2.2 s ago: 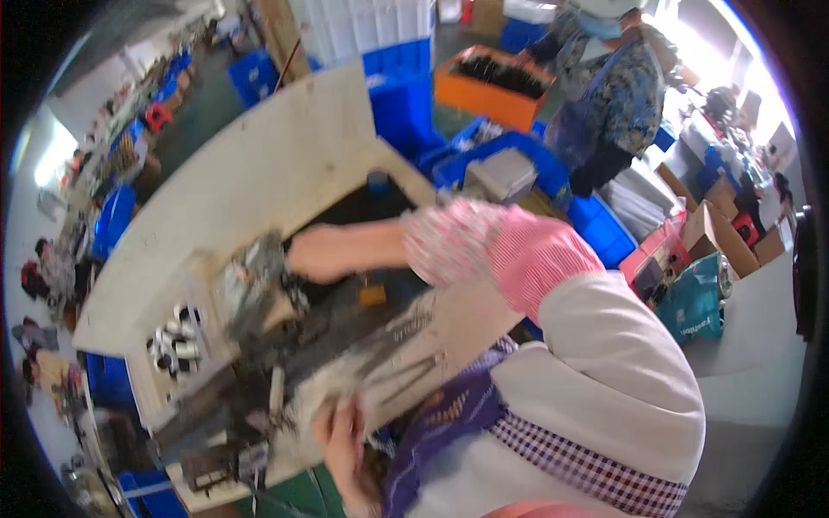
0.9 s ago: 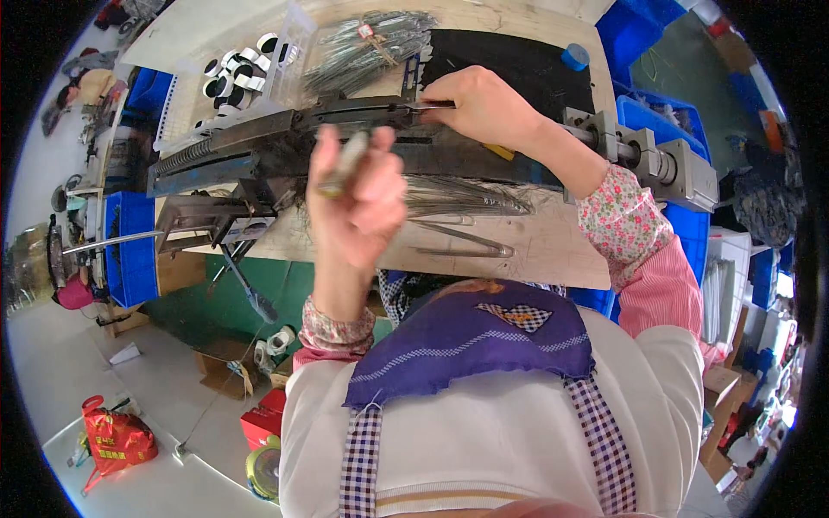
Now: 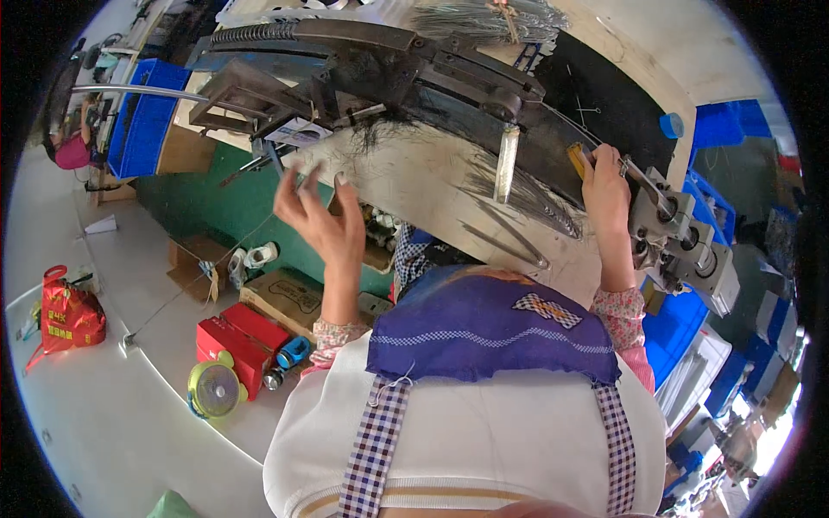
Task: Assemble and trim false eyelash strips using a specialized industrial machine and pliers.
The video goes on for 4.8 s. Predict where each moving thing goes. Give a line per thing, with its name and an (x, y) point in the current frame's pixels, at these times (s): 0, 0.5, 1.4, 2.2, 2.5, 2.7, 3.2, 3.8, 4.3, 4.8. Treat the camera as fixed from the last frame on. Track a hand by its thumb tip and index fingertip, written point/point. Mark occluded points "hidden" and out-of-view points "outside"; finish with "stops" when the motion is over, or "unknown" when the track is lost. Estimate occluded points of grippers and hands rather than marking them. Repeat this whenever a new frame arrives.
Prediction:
small yellow slotted holder: (576, 158) (561, 161) (552, 111) (556, 107) (556, 121) (559, 119) (553, 111) (575, 151) (576, 170) (576, 170)
small flat gray metal plate: hidden hidden hidden (546, 127) (560, 109) (565, 115) (567, 110) hidden hidden hidden
left hand: (342, 176)/(309, 161) (376, 122)/(390, 129) (564, 124)/(570, 143) (512, 88)/(580, 118) (505, 89)/(567, 116) (508, 82)/(571, 116) (495, 80)/(560, 112) (555, 136)/(562, 142) (290, 182)/(236, 172) (422, 199)/(433, 160)
right hand: (587, 161)/(597, 154) (581, 163)/(582, 145) (580, 121)/(569, 112) (579, 141)/(571, 110) (583, 122)/(578, 111) (590, 127)/(587, 118) (584, 133)/(587, 114) (541, 258)/(542, 246) (540, 254)/(544, 241) (572, 237)/(579, 220)

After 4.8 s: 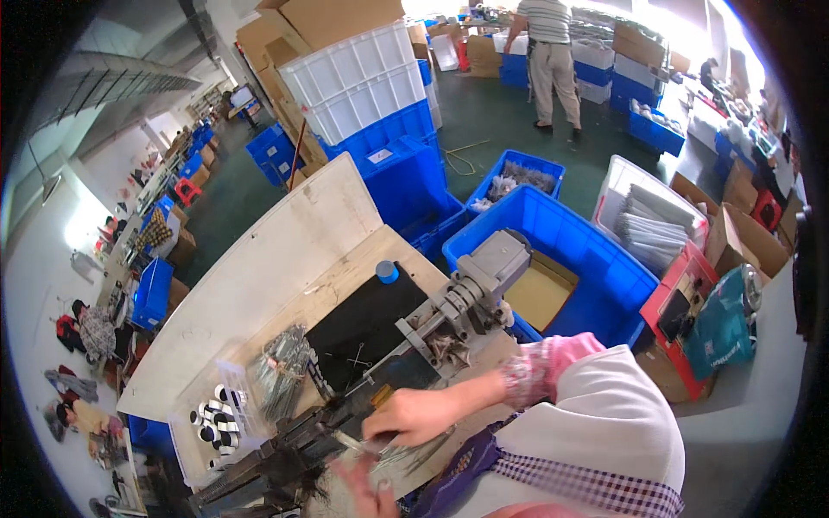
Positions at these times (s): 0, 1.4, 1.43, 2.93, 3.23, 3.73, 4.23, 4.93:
small yellow slotted holder: (382, 395) (382, 395) (382, 395) (387, 392) (391, 394) (365, 393) (333, 391) (329, 401)
U-shaped metal wire: hidden (355, 382) (353, 382) (324, 412) stops
left hand: (372, 488)/(350, 469) (371, 387)/(374, 386) (367, 390)/(368, 388) (313, 506)/(315, 504) (296, 496)/(305, 491) (376, 379)/(388, 389) (340, 396)/(353, 397) (304, 418)/(338, 384)
right hand: (390, 441)/(379, 434) (368, 382)/(361, 369) (369, 384)/(361, 371) (395, 379)/(389, 373) (402, 382)/(395, 377) (405, 400)/(404, 393) (339, 377)/(329, 376) (337, 354)/(314, 346)

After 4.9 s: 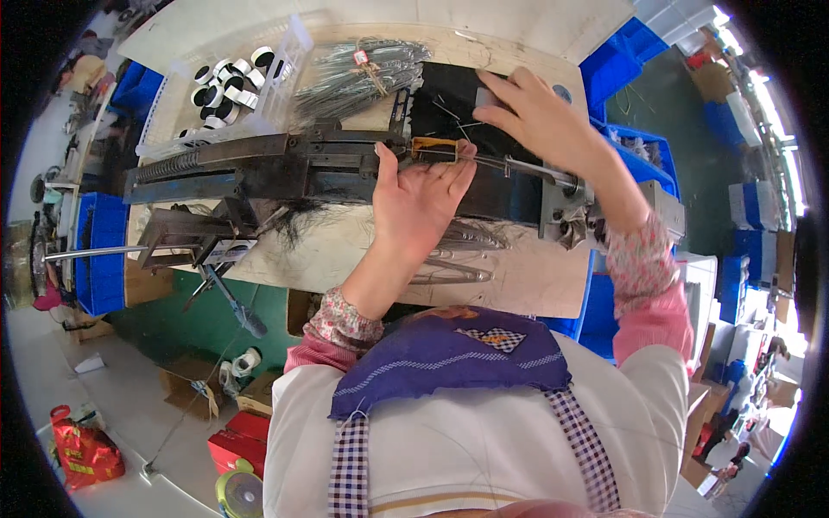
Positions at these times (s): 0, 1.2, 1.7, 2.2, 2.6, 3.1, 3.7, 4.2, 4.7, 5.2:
small yellow slotted holder: (435, 149) (434, 150) (433, 150) (422, 143) (426, 148) (475, 186) (481, 199) stops
small flat gray metal plate: (486, 100) (434, 139) (439, 141) (423, 158) hidden hidden hidden hidden hidden hidden
blue-gripped machine lever: (250, 321) (250, 321) (250, 321) (250, 321) (250, 321) (250, 321) (198, 335) (246, 325) stops
U-shaped metal wire: (482, 159) (482, 159) (482, 159) (482, 159) (482, 159) (482, 159) (482, 159) (501, 205) hidden hidden
U-shaped metal wire: hidden hidden hidden hidden hidden hidden hidden hidden (396, 193) (479, 226)
left hand: (377, 141)/(452, 139) (379, 139)/(440, 137) (375, 149)/(432, 142) (376, 144)/(436, 140) (372, 144)/(428, 148) (456, 186)/(468, 182) (208, 329)/(175, 335) (455, 265)/(460, 263) (421, 194)/(439, 213) (471, 232)/(459, 233)
right hand: (493, 115)/(477, 83) (461, 142)/(453, 136) (463, 146)/(457, 138) (448, 164)/(445, 145) (459, 164)/(455, 149) (486, 269)/(482, 256) (522, 243)/(527, 230) (474, 213)/(468, 188) (494, 165)/(481, 154) (476, 117)/(475, 102)

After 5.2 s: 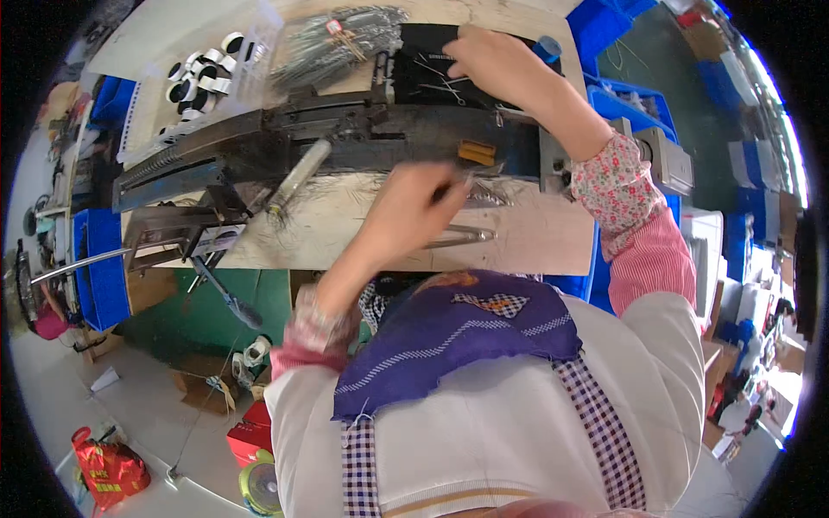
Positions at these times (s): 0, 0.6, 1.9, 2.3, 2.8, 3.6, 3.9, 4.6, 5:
small yellow slotted holder: (477, 153) (477, 153) (455, 145) (475, 150) (487, 141) (516, 117) (429, 74) (423, 101) (407, 102)
small flat gray metal plate: hidden hidden hidden hidden hidden hidden hidden (434, 66) (410, 119)
blue-gripped machine lever: (244, 312) hidden (240, 311) (253, 292) stops
U-shaped metal wire: (471, 180) (438, 112) (427, 117) (427, 117) (427, 117) (427, 117) (427, 117) hidden hidden
left hand: (465, 190)/(452, 192) (387, 122)/(384, 113) (221, 306)/(224, 301) (258, 200)/(280, 196) (500, 142)/(505, 171) (449, 110)/(462, 127) (450, 105)/(463, 119) (408, 103)/(459, 100) (366, 113)/(441, 99)
right hand: (459, 72)/(456, 57) (418, 133)/(417, 117) (469, 150)/(465, 127) (480, 143)/(492, 137) (476, 156)/(478, 137) (531, 109)/(521, 96) (443, 67)/(430, 53) (431, 92)/(421, 94) (446, 124)/(420, 104)

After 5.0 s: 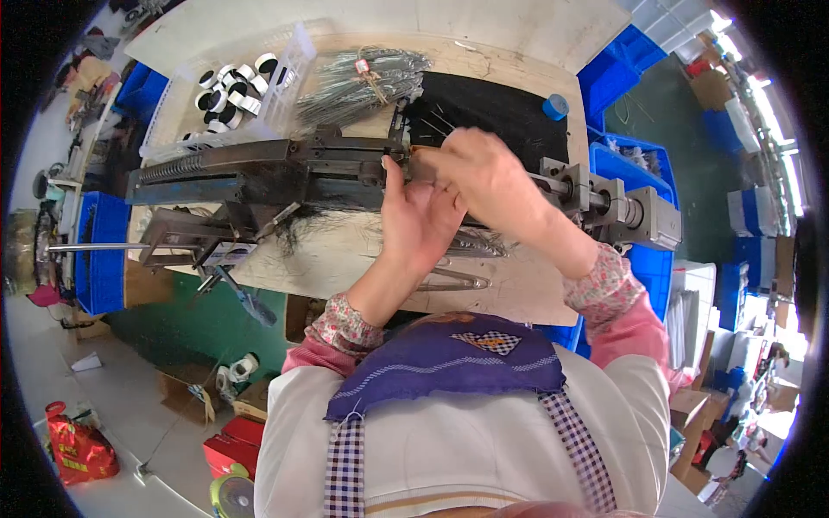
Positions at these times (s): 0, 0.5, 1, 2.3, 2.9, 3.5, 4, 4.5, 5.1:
small yellow slotted holder: (422, 152) (430, 160) (423, 158) (425, 157) (446, 176) (469, 197) stops
small flat gray metal plate: (424, 168) (432, 153) (424, 155) (436, 150) hidden hidden hidden hidden (455, 194)
left hand: (384, 158)/(453, 151) (376, 156)/(441, 151) (375, 160)/(442, 159) (371, 159)/(422, 170) (418, 177)/(438, 175) (315, 191)/(312, 170) (325, 249)/(304, 206) (393, 236)/(391, 238) (259, 252)/(282, 240)
right hand: (455, 176)/(434, 156) (462, 156)/(452, 148) (452, 160)/(443, 152) (457, 162)/(452, 142) (469, 278)/(468, 269) (458, 278)/(458, 263) (563, 268)/(569, 253) (482, 175)/(484, 167) (478, 202)/(471, 195)

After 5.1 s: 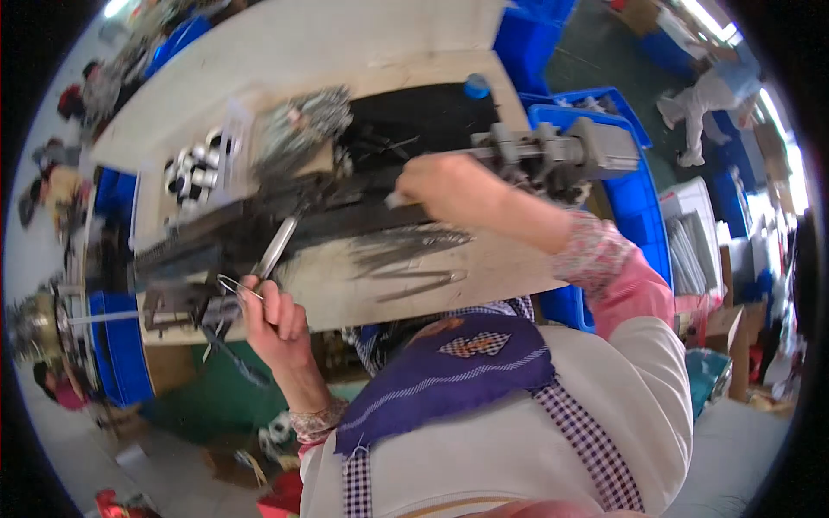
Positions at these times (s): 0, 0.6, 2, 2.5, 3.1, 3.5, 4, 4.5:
small yellow slotted holder: (414, 198) (414, 198) (414, 198) (414, 198) (414, 198) (436, 221) (470, 257) (382, 177)
small flat gray metal plate: (396, 199) hidden (332, 184) hidden hidden hidden hidden (380, 147)
silver clamp lever handle: (276, 246) (276, 246) (355, 232) (346, 234) stops
U-shaped metal wire: (241, 289) (411, 169) hidden (374, 170) stops
left hand: (240, 297)/(256, 281) (420, 181)/(422, 184) (360, 225)/(364, 230) (237, 291)/(257, 288) (277, 257)/(296, 260) (406, 167)/(420, 183) (378, 173)/(394, 184) (368, 178)/(385, 186)
right hand: (420, 198)/(411, 195) (425, 173)/(425, 153) (348, 194)/(336, 182) (367, 302)/(352, 301) (421, 246)/(415, 229) (436, 207)/(437, 200) (482, 243)/(477, 237) (382, 166)/(378, 170)

